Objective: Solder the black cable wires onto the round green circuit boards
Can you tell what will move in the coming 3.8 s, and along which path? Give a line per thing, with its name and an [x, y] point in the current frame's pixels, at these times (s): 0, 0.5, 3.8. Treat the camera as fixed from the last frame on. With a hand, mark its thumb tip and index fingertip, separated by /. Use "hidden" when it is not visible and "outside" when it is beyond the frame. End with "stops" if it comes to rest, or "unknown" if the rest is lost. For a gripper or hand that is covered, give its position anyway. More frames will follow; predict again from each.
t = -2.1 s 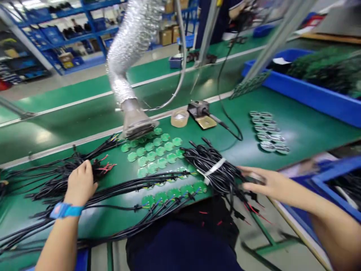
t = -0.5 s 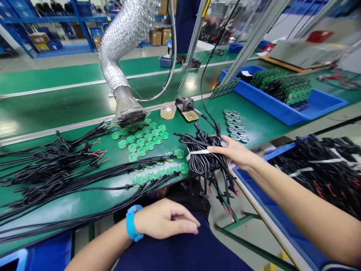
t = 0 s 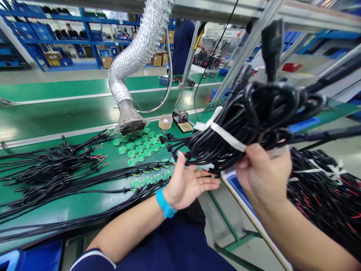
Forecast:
bundle of black cables: [248, 124] [190, 180] [42, 165]
white tie strip: [221, 132] [182, 181] [141, 148]
left hand: [179, 151]/[217, 166] [157, 127]/[162, 139] [111, 149]/[118, 153]
right hand: [240, 141]/[256, 144] [202, 173]/[200, 170] [177, 121]/[176, 130]

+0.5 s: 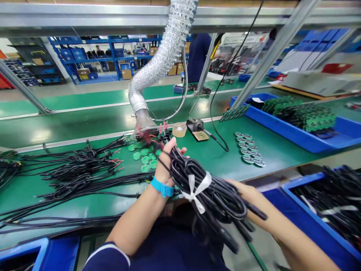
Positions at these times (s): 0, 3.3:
bundle of black cables: [206, 192] [73, 166]
white tie strip: [196, 192] [155, 155]
left hand: [172, 136]/[176, 147] [127, 154]/[133, 158]
right hand: [219, 186]/[217, 182] [191, 130]/[191, 138]

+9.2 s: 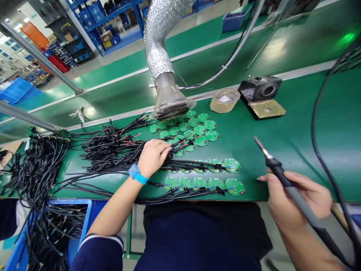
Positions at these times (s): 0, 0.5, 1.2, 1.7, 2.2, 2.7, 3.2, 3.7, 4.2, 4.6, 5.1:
soldering iron: [292, 192] [282, 183] [237, 185] [228, 186] [226, 187] [226, 188] [224, 189] [226, 188] [267, 191] [277, 193] [253, 184]
coiled black cable with red leads: [141, 154] [143, 151] [143, 169] [138, 172] [136, 172] [137, 172] [137, 171] stops
coiled black cable with red leads: hidden hidden hidden hidden hidden hidden hidden hidden [147, 149] [156, 148] [152, 163]
left hand: [171, 149]/[172, 146] [180, 144]/[179, 143] [174, 183]/[173, 185] [171, 183]/[168, 185] [171, 182]/[169, 184] [171, 182]/[169, 185] [172, 182]/[170, 185] [172, 180]/[170, 184] [186, 154]/[181, 156] [198, 137]/[196, 141] [186, 184]/[184, 188]
right hand: [263, 175]/[277, 176] [255, 177]/[266, 170] [216, 185]/[219, 181] [206, 185]/[207, 183] [205, 187]/[206, 184] [210, 188]/[210, 184] [205, 189]/[205, 186] [215, 188]/[216, 183] [259, 191]/[267, 190] [267, 191]/[273, 188] [229, 183]/[230, 181]

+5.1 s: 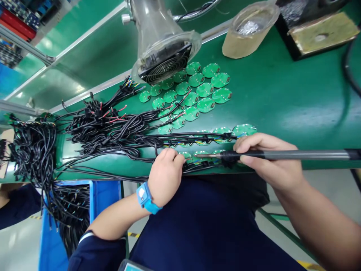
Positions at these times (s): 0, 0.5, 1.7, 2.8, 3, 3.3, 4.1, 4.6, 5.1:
soldering iron: [274, 155] [267, 155] [263, 159] [311, 158] [313, 166] [309, 161] [298, 149] [296, 153] [296, 153]
coiled black cable with red leads: hidden hidden hidden [137, 125] [135, 124] [127, 133] [157, 137] stops
left hand: [185, 160]/[183, 164] [185, 159]/[183, 164] [181, 160]/[183, 163] [182, 125]/[179, 127] [179, 115]/[177, 117] [168, 122]/[167, 125] [205, 154]/[198, 160] stops
right hand: [239, 156]/[240, 154] [231, 157]/[233, 155] [230, 159]/[232, 157] [306, 165]/[321, 157] [298, 165]/[309, 159] [279, 158]/[281, 151] [261, 152]/[259, 150] [260, 155]/[258, 151] [263, 155]/[262, 150]

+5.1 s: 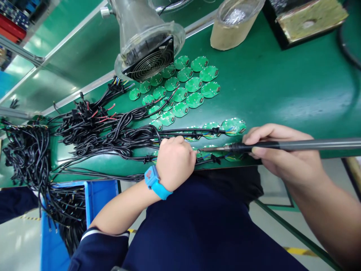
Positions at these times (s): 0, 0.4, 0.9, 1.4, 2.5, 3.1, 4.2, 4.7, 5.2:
soldering iron: [279, 146] [277, 150] [288, 153] [326, 144] [332, 149] [329, 152] [322, 158] [331, 156] [341, 154]
coiled black cable with red leads: [135, 114] [135, 114] [135, 114] [126, 121] [153, 134] [152, 133] [152, 133] [151, 133] [150, 135]
left hand: [194, 151]/[189, 156] [195, 151]/[189, 157] [194, 149]/[189, 156] [180, 103]/[175, 104] [212, 150]/[210, 154] [213, 149]/[209, 155] [210, 149]/[206, 155] [211, 149]/[205, 156] [210, 154]/[208, 157]
right hand: [249, 148]/[248, 144] [244, 151]/[244, 149] [265, 154]/[265, 148] [330, 148]/[337, 146] [282, 149]/[279, 145] [294, 152]/[290, 148] [282, 157]/[280, 153] unknown

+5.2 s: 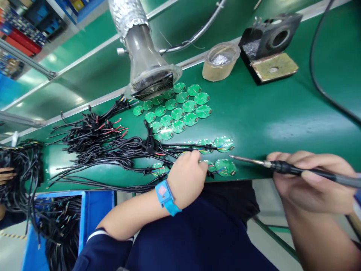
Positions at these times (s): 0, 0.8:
soldering iron: [305, 172] outside
left hand: [205, 167]/[203, 171] [200, 159]/[213, 160]
right hand: [302, 172]/[299, 169] [333, 174]/[330, 171]

